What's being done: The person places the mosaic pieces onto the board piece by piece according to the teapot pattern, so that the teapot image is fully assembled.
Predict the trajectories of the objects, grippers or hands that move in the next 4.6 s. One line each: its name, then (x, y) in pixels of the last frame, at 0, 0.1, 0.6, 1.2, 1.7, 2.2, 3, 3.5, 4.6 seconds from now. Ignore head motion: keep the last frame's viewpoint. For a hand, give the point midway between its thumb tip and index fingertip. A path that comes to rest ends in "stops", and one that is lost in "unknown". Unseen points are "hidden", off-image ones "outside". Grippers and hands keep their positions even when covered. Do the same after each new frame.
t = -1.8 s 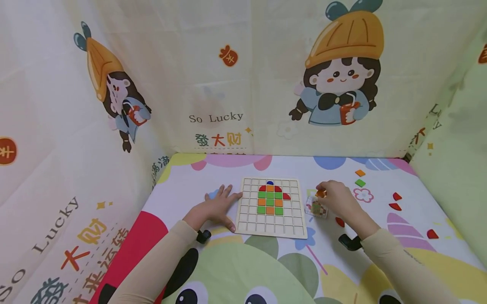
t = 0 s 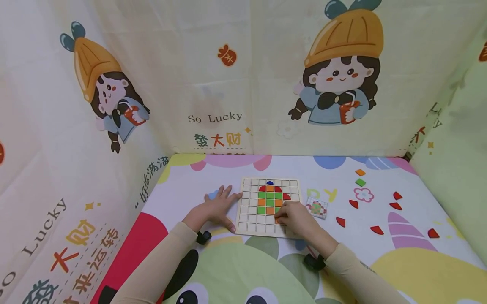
green square tile: (361, 182) (361, 182) (361, 182) (361, 182) (360, 181) (359, 181) (317, 185) (287, 199) (270, 220)
right hand: (276, 221) (276, 220) (290, 202) (329, 185) (357, 178) (363, 184) (318, 187) (286, 203) (274, 207)

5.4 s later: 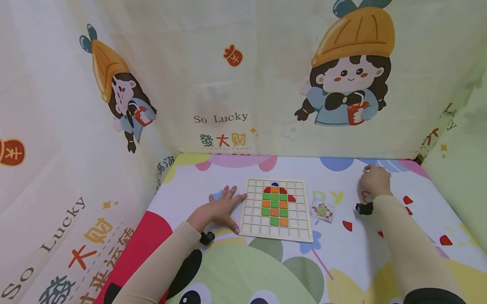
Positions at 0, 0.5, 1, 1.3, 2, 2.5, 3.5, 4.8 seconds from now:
orange square tile: (366, 171) (368, 173) (328, 187) (285, 208) (265, 221) stops
red quarter-circle tile: (348, 225) (348, 225) (348, 225) (348, 225) (348, 225) (325, 221) (281, 211) (253, 209)
right hand: (371, 174) (373, 179) (327, 189) (283, 212) (261, 227) (334, 222) (285, 213) (251, 212)

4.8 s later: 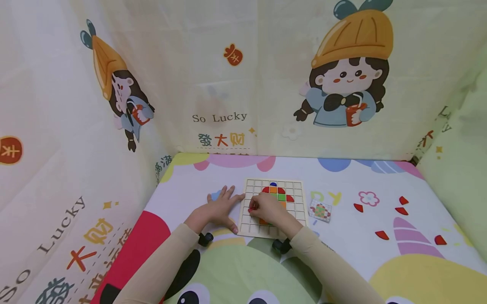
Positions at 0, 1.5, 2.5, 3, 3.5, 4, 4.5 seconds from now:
red quarter-circle tile: (382, 236) (382, 236) (375, 230) (372, 227) (355, 220) stops
left hand: (242, 214) (241, 214) (242, 213) (258, 213) (257, 213) (260, 211) (259, 206)

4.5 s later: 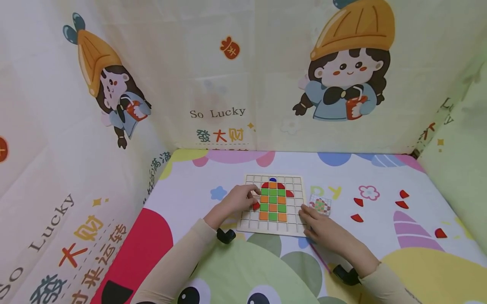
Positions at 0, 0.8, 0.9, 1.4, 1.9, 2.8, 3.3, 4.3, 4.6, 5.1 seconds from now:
red quarter-circle tile: (357, 218) (357, 218) (357, 218) (356, 218) (331, 226) (307, 206) (271, 199) (254, 198) stops
left hand: (258, 202) (254, 203) (250, 204) (241, 210) stops
right hand: (302, 225) (309, 219) (320, 215) (364, 221) (345, 225) (308, 207) (272, 197) (253, 200) (267, 196) (337, 198)

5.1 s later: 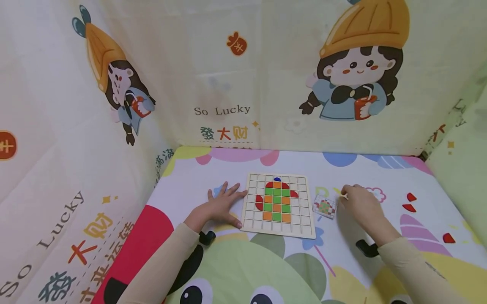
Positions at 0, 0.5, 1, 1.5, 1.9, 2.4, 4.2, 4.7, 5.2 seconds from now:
red quarter-circle tile: (365, 203) (365, 203) (359, 200) (315, 195) (274, 195) (251, 195) stops
red quarter-circle tile: (448, 239) (448, 239) (448, 239) (448, 239) (448, 239) (448, 239) hidden hidden (424, 238)
right hand: (343, 200) (368, 209) (357, 205) (317, 195) (277, 194) (250, 194) (414, 228) unknown

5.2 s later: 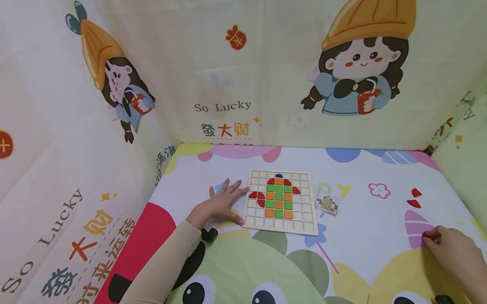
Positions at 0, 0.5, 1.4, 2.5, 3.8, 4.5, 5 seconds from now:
red quarter-circle tile: (429, 235) (389, 228) (303, 213) (297, 214) stops
red quarter-circle tile: (414, 203) (414, 203) (414, 203) (414, 203) (404, 206) (337, 206) (305, 206)
right hand: (432, 244) (392, 234) (307, 217) (297, 218) (408, 210) (341, 207) (306, 205)

